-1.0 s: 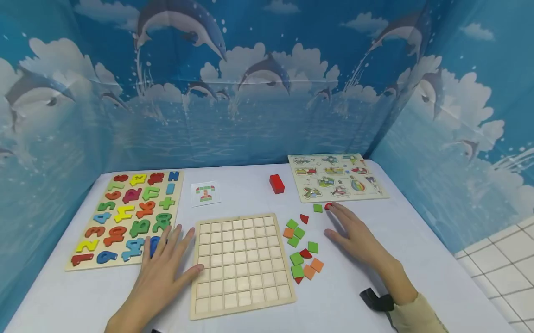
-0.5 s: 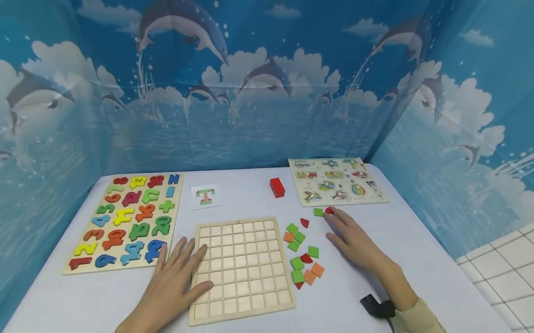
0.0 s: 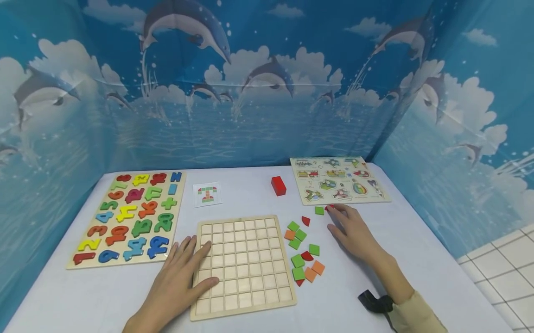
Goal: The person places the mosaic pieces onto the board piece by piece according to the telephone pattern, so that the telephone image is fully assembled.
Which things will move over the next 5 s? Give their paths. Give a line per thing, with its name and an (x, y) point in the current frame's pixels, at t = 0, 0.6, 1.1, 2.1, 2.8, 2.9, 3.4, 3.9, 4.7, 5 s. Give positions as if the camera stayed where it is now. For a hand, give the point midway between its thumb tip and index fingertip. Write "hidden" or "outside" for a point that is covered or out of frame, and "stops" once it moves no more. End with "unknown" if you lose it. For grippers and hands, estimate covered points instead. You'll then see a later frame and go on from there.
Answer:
red quarter-circle tile: (328, 209) (329, 217) (327, 222) (285, 222) (263, 232) stops
right hand: (336, 218) (339, 221) (338, 224) (299, 228) (273, 236) (270, 235) (267, 235) (269, 233) (271, 232) (288, 221)

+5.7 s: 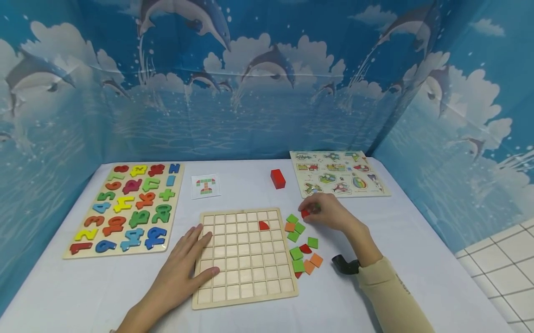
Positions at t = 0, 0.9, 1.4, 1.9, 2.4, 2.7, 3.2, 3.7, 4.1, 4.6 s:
red quarter-circle tile: (305, 214) (305, 216) (294, 208) (233, 219) (218, 229) stops
right hand: (309, 215) (312, 218) (300, 209) (241, 218) (225, 227) (227, 227) (250, 217) (292, 208) (318, 198) (326, 204)

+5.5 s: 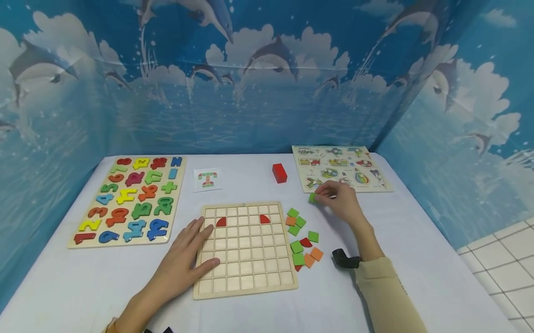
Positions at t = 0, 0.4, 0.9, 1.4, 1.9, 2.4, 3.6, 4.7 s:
green square tile: (313, 198) (279, 205) (250, 220) (220, 231) stops
orange square tile: (290, 221) (290, 221) (290, 221) (290, 221) (290, 221) hidden (291, 220) (254, 221)
right hand: (324, 195) (289, 202) (257, 216) (228, 228) (228, 228) (264, 210) (295, 223) (259, 221)

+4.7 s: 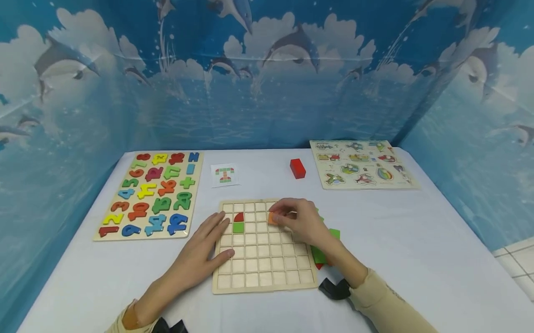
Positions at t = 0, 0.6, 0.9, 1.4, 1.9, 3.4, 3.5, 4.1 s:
orange square tile: (274, 218) (263, 226) stops
green square tile: (313, 210) (313, 210) (313, 210) (311, 210) (310, 210) (276, 206) (265, 206) (250, 217)
right hand: (279, 217) (269, 226) (268, 227) (296, 209) (321, 209) (285, 204) (274, 205) (259, 213)

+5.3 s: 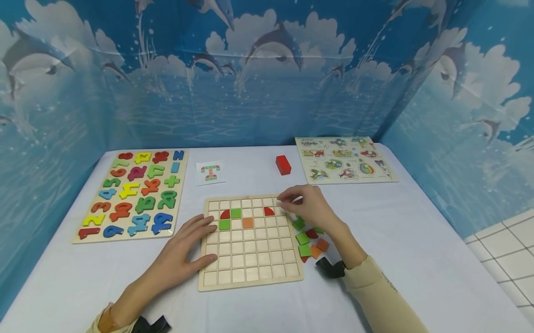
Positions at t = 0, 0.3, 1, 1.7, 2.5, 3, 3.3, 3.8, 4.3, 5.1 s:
green square tile: (302, 215) (302, 215) (303, 214) (280, 216) (270, 221) stops
green square tile: (299, 224) (299, 224) (299, 224) (299, 224) (299, 224) (299, 224) (297, 225) (299, 216) (269, 204) (246, 212)
right hand: (287, 204) (304, 209) (310, 215) (290, 212) (282, 218) (304, 222) (303, 226) (304, 218) (277, 201) (253, 210)

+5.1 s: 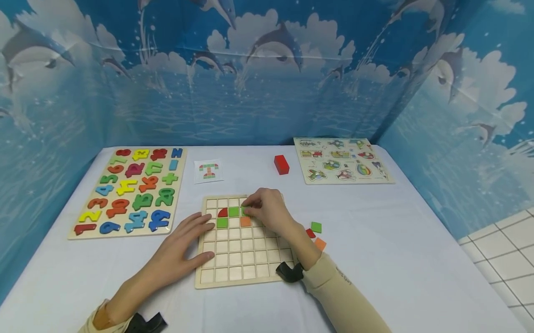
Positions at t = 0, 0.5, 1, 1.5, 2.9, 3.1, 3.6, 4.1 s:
green square tile: (316, 227) (316, 227) (316, 227) (316, 227) (316, 223) (314, 219) (281, 208) (257, 208)
right hand: (252, 209) (246, 210) (236, 212) (244, 208) (322, 224) (320, 220) (289, 204) (265, 203)

